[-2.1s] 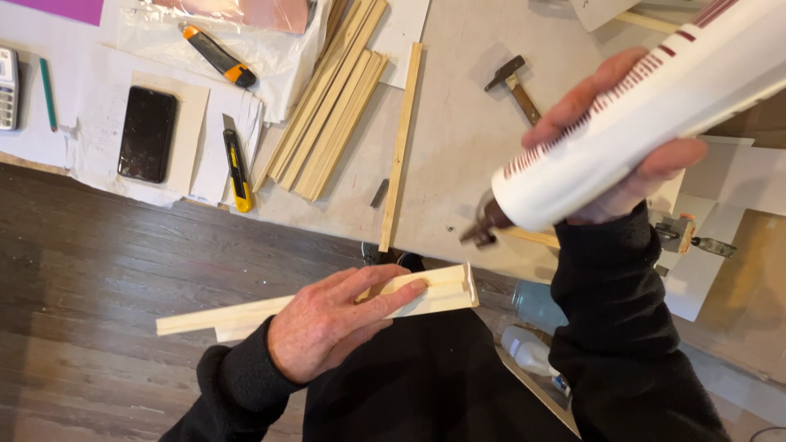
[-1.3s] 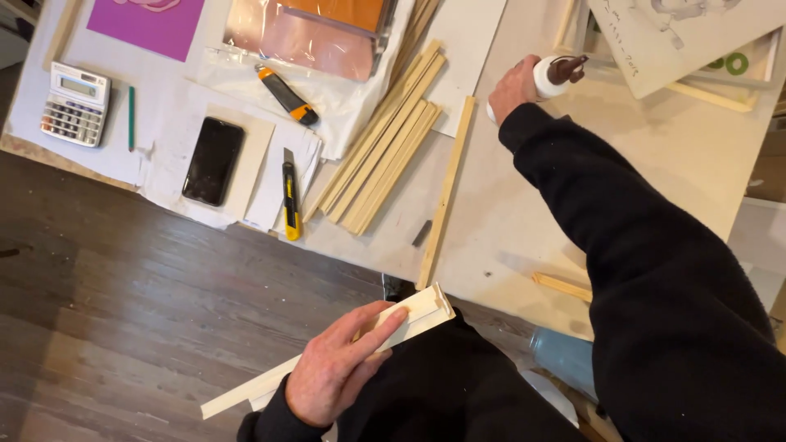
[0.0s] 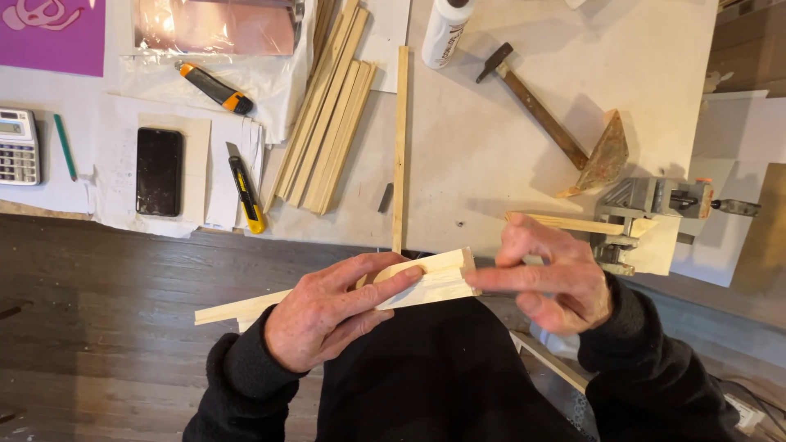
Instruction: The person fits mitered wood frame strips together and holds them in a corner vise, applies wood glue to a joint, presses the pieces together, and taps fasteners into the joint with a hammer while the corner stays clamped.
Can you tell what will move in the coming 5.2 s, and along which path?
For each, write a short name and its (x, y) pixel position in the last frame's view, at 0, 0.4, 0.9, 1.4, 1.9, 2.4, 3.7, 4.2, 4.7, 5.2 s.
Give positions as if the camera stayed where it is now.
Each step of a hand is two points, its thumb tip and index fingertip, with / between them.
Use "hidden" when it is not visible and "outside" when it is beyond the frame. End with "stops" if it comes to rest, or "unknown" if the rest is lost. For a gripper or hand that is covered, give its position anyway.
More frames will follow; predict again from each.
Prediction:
right hand: (517, 290)/(479, 271) (529, 288)/(486, 265) (522, 284)/(481, 256) (530, 290)/(487, 260) (532, 293)/(491, 276) (551, 313)/(510, 302) (526, 298)/(492, 247) (534, 300)/(492, 248) (540, 302)/(492, 246) (557, 302)/(502, 260)

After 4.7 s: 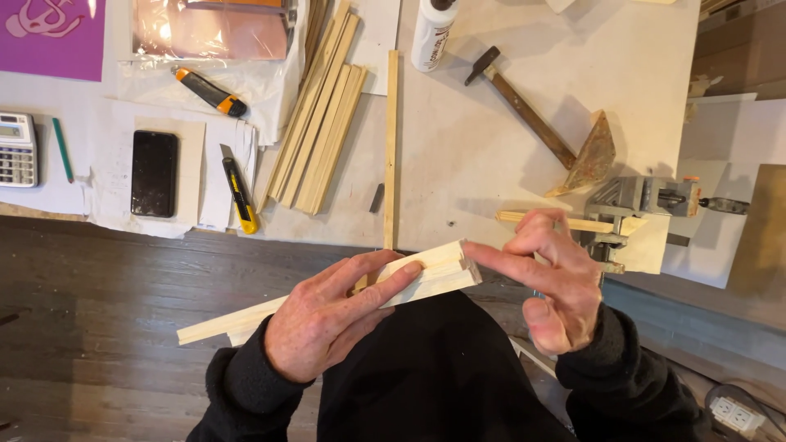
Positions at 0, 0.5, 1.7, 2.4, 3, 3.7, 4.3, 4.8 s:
short mitered wood strip: (356, 307) (357, 303) (355, 303) (357, 303) (356, 303) (357, 302) (359, 303) (359, 287)
left hand: (385, 313)/(416, 263) (383, 312)/(415, 263) (382, 312)/(416, 262) (382, 313)/(415, 261) (384, 313)/(416, 261) (382, 313)/(415, 262) (382, 313)/(415, 262) (377, 298)/(402, 252)
right hand: (532, 297)/(486, 243) (550, 297)/(496, 256) (542, 315)/(479, 259) (560, 300)/(488, 256) (568, 293)/(492, 249) (600, 307)/(500, 278) (603, 310)/(507, 284) (523, 265)/(488, 260)

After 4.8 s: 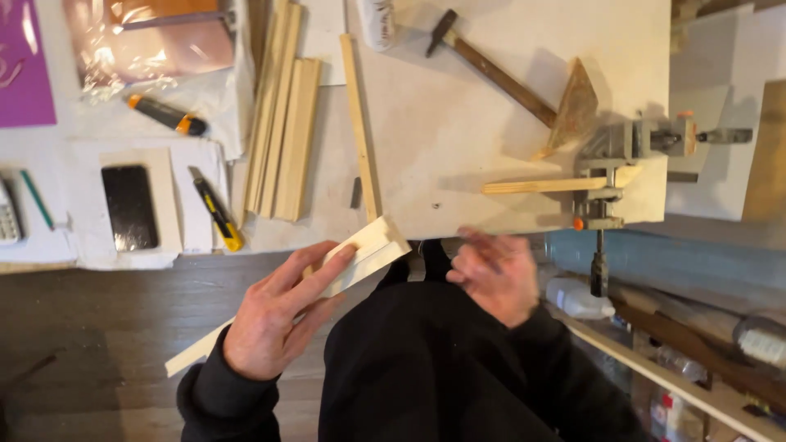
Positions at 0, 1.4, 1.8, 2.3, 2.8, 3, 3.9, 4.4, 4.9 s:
long mitered wood strip: (278, 301) (434, 255) (633, 151) (717, 146) outside (722, 57) (676, 61) (713, 47) (724, 46)
short mitered wood strip: (313, 297) (367, 248) (507, 210) (593, 220) (528, 193) (484, 188) (499, 187) stops
paint-stained triangular block: (571, 110) (571, 110) (571, 110) (571, 110) (571, 110) (571, 110) (567, 105) (557, 115) (588, 142)
left hand: (338, 303)/(350, 253) (425, 237)/(477, 214) (598, 216)/(636, 194) (674, 242)/(694, 228) (599, 201)/(623, 185) (536, 183)/(548, 168) (540, 145)/(540, 131) (530, 134)/(533, 110) (561, 151)/(565, 130)
right hand: (497, 238)/(460, 239) (595, 269)/(601, 272) (723, 138)/(711, 158) (636, 186)/(595, 138) (628, 101)/(630, 52) (615, 62)/(639, 19) (590, 64)/(602, 53) (608, 80)/(624, 46) (608, 77)/(622, 45)

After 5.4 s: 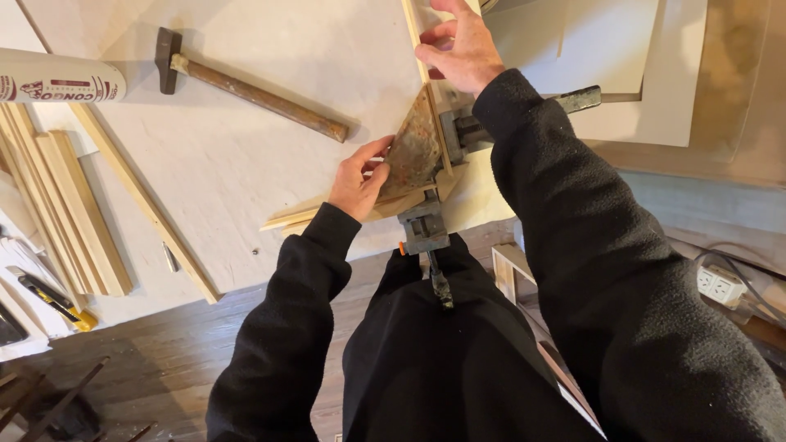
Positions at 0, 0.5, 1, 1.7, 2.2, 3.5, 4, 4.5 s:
long mitered wood strip: (421, 61) (403, 104) stops
short mitered wood strip: (350, 206) (346, 210) (347, 212) (345, 222) (341, 224) (341, 220) stops
dark vise screw handle: (441, 289) (441, 289) (441, 289) (441, 289) (441, 314) (437, 308) stops
left hand: (385, 167)/(391, 137) (327, 240)/(331, 208) (321, 241)/(330, 220) (398, 242)/(413, 222) (404, 237)/(414, 223) stops
right hand: (420, 55)/(435, 1) (431, 79)/(444, 24) (475, 179)/(485, 141) (441, 324)/(460, 297) (437, 323)/(449, 302) (444, 308)/(436, 297) (445, 307)/(434, 300) (448, 304)/(426, 299)

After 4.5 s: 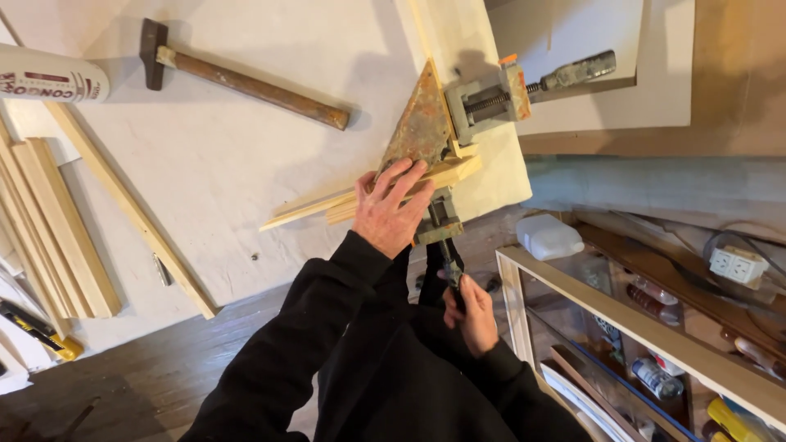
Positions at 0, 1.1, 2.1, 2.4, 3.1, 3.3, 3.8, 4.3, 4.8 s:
long mitered wood strip: (425, 44) (445, 48) (432, 20) stops
short mitered wood strip: (350, 196) (367, 200) (369, 188) stops
paint-stained triangular block: (421, 125) (431, 138) (425, 131) (427, 130) (428, 130) (428, 126) (427, 130) (427, 125) (425, 123)
dark vise screw handle: (582, 70) (582, 70) (582, 70) (578, 81) (580, 87) (584, 78) (575, 82) (574, 87) (571, 74)
left hand: (420, 201)/(428, 182) (456, 204)/(464, 160) (452, 194)/(462, 159) (452, 187)/(462, 154) (459, 184)/(467, 151) (458, 183)/(466, 153) (455, 189)/(464, 154) (455, 185)/(464, 153) (456, 181)/(464, 149)
right hand: (466, 277)/(443, 275) (437, 22)/(447, 3) (529, 68)/(526, 14) (583, 101)/(577, 77) (583, 79)/(578, 78) (583, 91)/(580, 58) (578, 71)/(575, 80) (569, 68)/(567, 87) (577, 90)/(566, 61)

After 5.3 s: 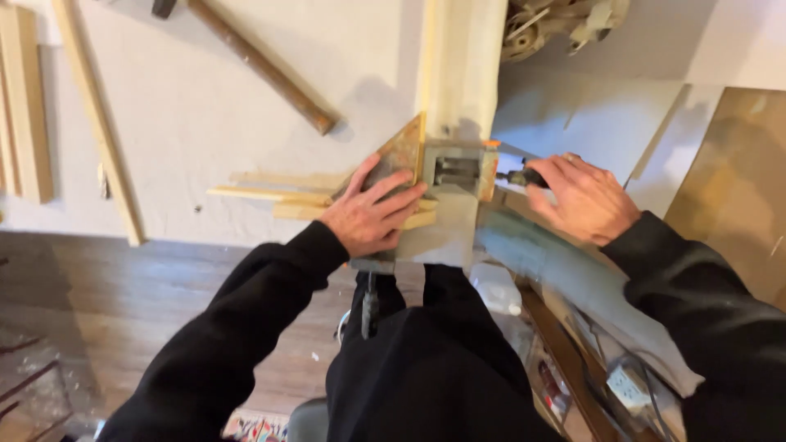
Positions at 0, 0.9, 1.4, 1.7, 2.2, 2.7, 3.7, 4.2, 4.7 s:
short mitered wood strip: (313, 198) (296, 203) (297, 212) (297, 218) (297, 227) (293, 233) (309, 210) stops
paint-stained triangular block: (395, 160) (381, 163) (384, 153) (388, 161) (377, 164) (372, 170) (372, 186) stops
dark vise screw handle: (370, 314) (370, 314) (370, 314) (373, 313) (367, 317) (369, 332) stops
dark vise screw handle: (540, 178) (522, 179) (513, 183) (513, 183) (513, 183) (513, 183) (513, 183) hidden hidden
left hand: (390, 228)/(408, 203) (385, 233)/(403, 202) (383, 235)/(401, 195) (389, 235)/(405, 197) (385, 234)/(402, 198) (378, 233)/(401, 202) (272, 210)/(287, 202) (279, 211)/(293, 205) (279, 212)/(294, 206)
right hand: (523, 186)/(525, 162) (505, 184)/(525, 182) (409, 292)/(405, 290) (385, 299)/(366, 312) (363, 302)/(375, 298) (351, 292)/(410, 283) (342, 249)/(379, 233) (341, 250)/(371, 231) (338, 251)/(368, 233)

